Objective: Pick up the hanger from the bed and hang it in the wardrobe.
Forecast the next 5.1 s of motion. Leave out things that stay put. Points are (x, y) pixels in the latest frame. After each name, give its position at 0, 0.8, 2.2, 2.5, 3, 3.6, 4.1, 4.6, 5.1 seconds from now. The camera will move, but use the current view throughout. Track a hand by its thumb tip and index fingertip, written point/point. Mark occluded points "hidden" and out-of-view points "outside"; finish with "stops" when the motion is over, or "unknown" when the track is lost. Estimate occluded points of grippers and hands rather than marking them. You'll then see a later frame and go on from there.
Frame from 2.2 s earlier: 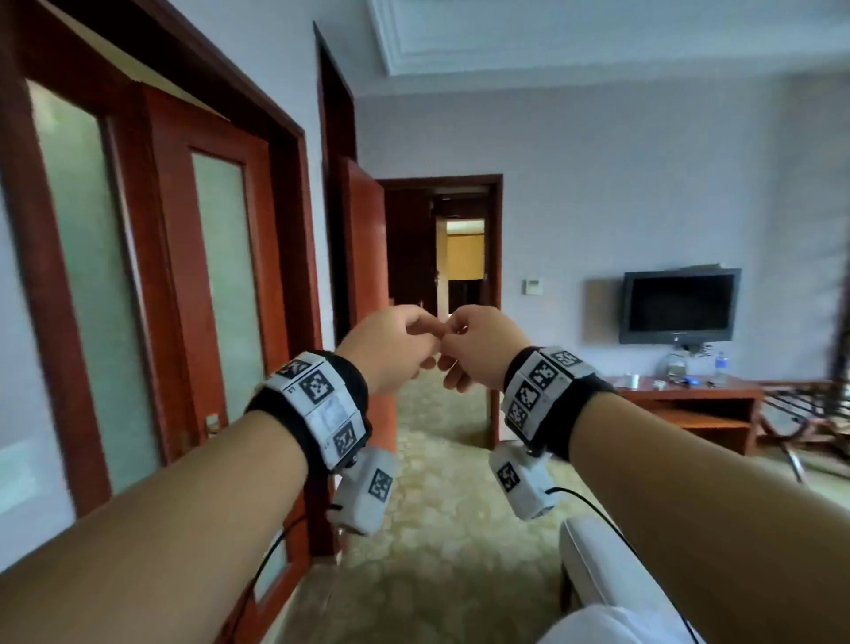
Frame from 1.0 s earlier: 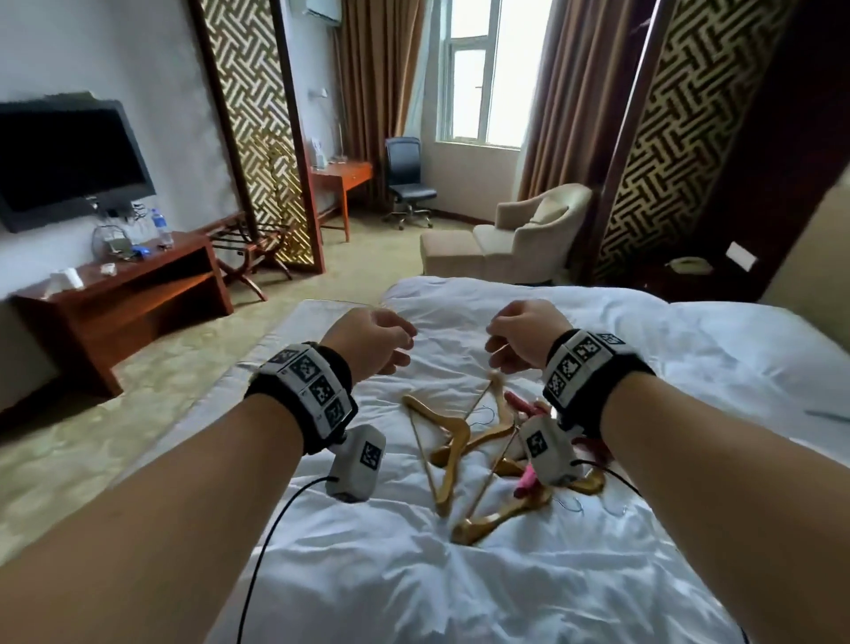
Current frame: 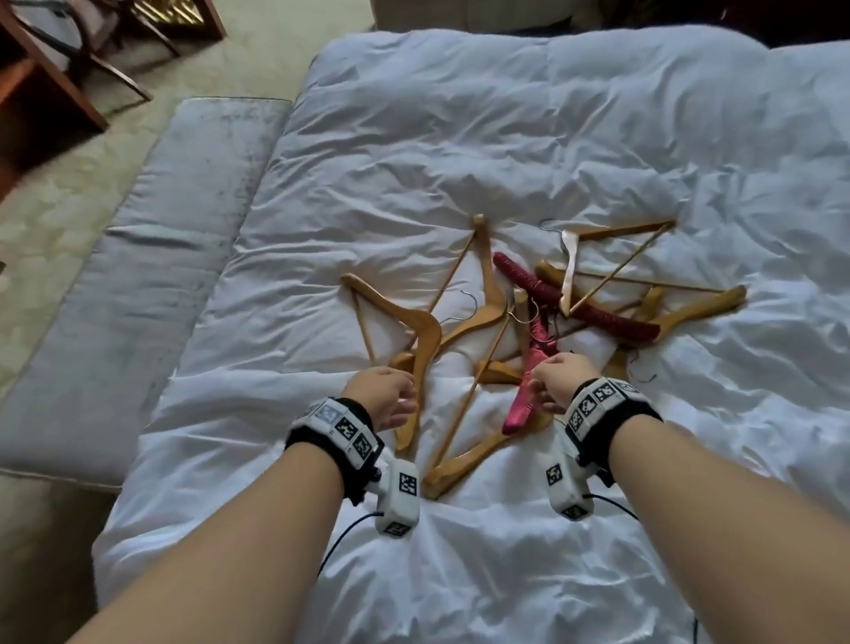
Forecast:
wooden hanger with metal hook: (595, 252) (595, 252) (536, 296) (520, 314) (522, 322) (282, 427) outside hidden hidden
left hand: (407, 384)/(416, 382) (529, 399)/(524, 409) (526, 358)/(528, 366) (511, 403)/(509, 390) (468, 421)/(471, 399) (234, 572)/(230, 552) outside unknown
right hand: (541, 378)/(533, 377) (583, 348)/(575, 359) (514, 389)/(518, 383) (503, 425)/(503, 418) (531, 360)/(529, 358) (292, 456)/(270, 439) outside unknown

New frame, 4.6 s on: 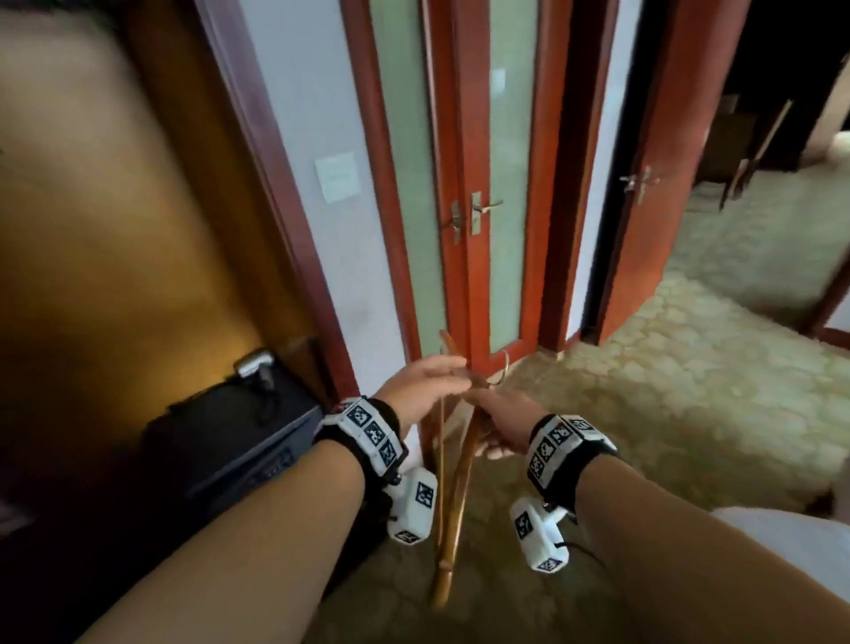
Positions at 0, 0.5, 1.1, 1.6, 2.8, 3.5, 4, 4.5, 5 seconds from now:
wooden hanger with metal hook: (461, 458) (218, 387) (124, 243) (4, 99) outside outside outside outside hidden
left hand: (472, 377)/(472, 360) (246, 292)/(262, 282) (103, 170)/(114, 169) outside outside outside outside (112, 80)/(124, 91) (361, 145)/(367, 154)
right hand: (460, 392)/(466, 424) (232, 321)/(257, 359) (139, 250)/(137, 253) (13, 86)/(26, 108) outside outside (57, 114)/(52, 108) (136, 116)/(136, 118) (359, 172)/(356, 170)

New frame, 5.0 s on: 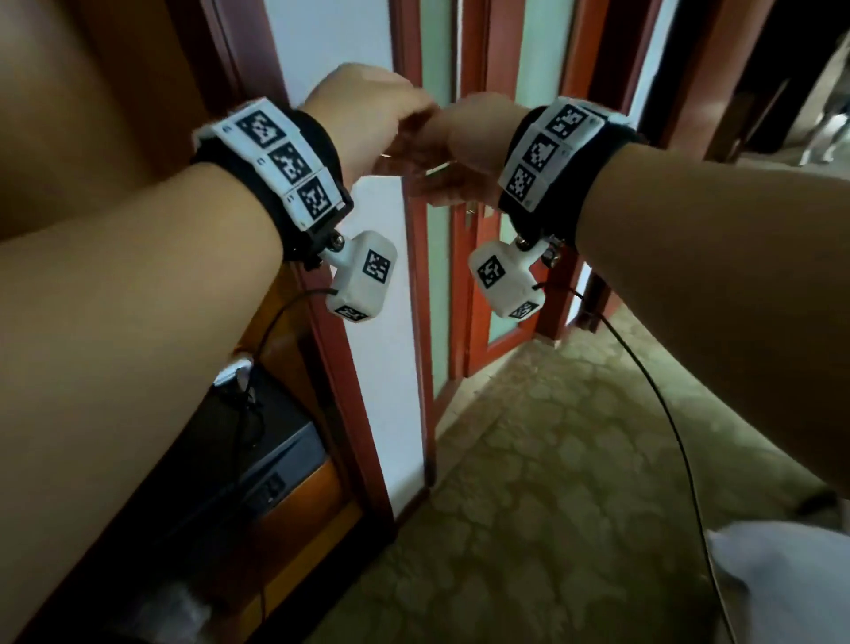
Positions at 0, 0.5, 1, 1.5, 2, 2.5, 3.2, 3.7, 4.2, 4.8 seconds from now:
red satin padded hanger: hidden hidden hidden hidden hidden hidden hidden hidden outside (584, 448)
left hand: (433, 112)/(435, 126) (691, 250)/(696, 254) outside unknown
right hand: (419, 155)/(408, 150) (668, 273)/(658, 274) outside unknown

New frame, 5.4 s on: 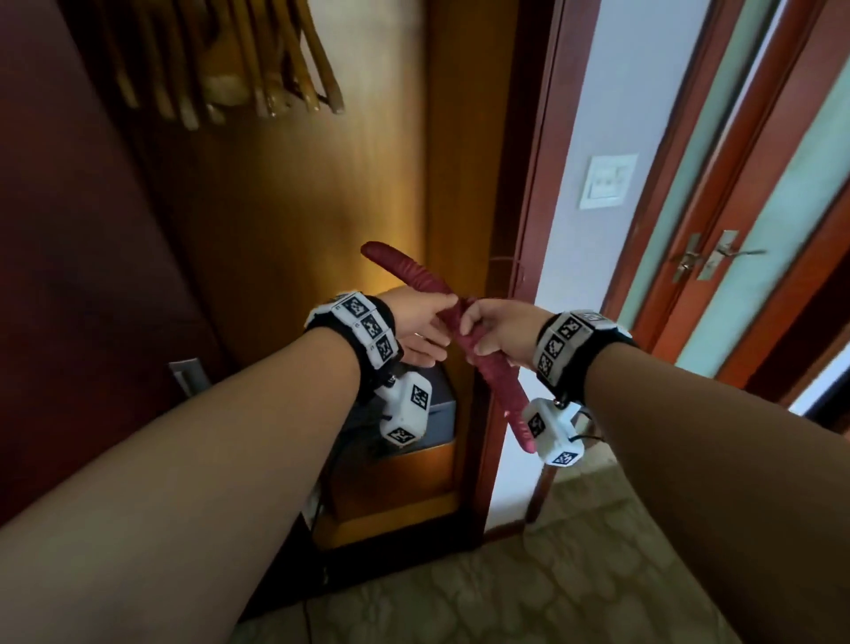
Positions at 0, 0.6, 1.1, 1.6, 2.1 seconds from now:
red satin padded hanger: (462, 325) (442, 243) (416, 108) (352, 5) outside
left hand: (455, 297)/(446, 329) (468, 250)/(448, 246) (418, 98)/(422, 97) outside outside
right hand: (479, 355)/(461, 335) (452, 238)/(446, 237) (398, 50)/(412, 75) outside outside

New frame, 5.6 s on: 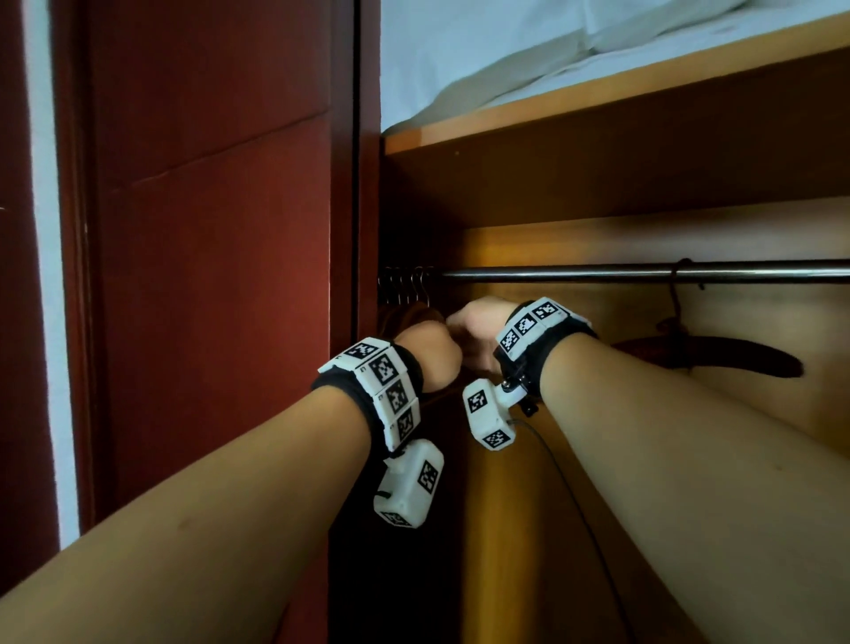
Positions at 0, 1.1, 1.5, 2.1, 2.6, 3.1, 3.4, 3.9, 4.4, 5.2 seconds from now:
red satin padded hanger: (684, 351) (643, 356) (510, 331) (451, 329) hidden hidden hidden hidden hidden hidden
bunch of wooden hangers: (405, 325) (421, 333) (421, 333) (421, 333) (419, 333) (404, 337) (404, 337) hidden hidden hidden
left hand: (453, 351)/(447, 351) (622, 386)/(600, 406) (492, 355)/(473, 371) (432, 361)/(419, 361) (480, 334)/(467, 308) (593, 325)/(606, 335) (714, 400)/(719, 429) unknown
right hand: (449, 329)/(448, 328) (648, 346)/(663, 351) (518, 356)/(523, 336) (487, 367)/(489, 343) (522, 354)/(525, 340) (661, 342)/(663, 339) (847, 451)/outside unknown

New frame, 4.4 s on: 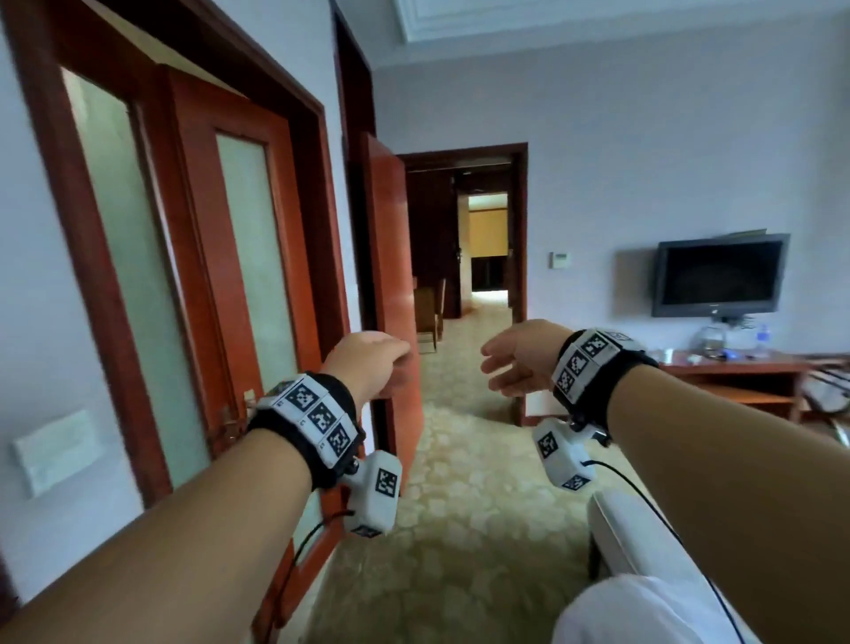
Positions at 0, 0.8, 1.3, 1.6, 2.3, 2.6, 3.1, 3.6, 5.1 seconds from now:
left hand: (414, 351)/(420, 358) (755, 508)/(759, 516) outside outside outside outside outside outside outside
right hand: (493, 353)/(492, 356) outside outside outside outside outside outside outside outside

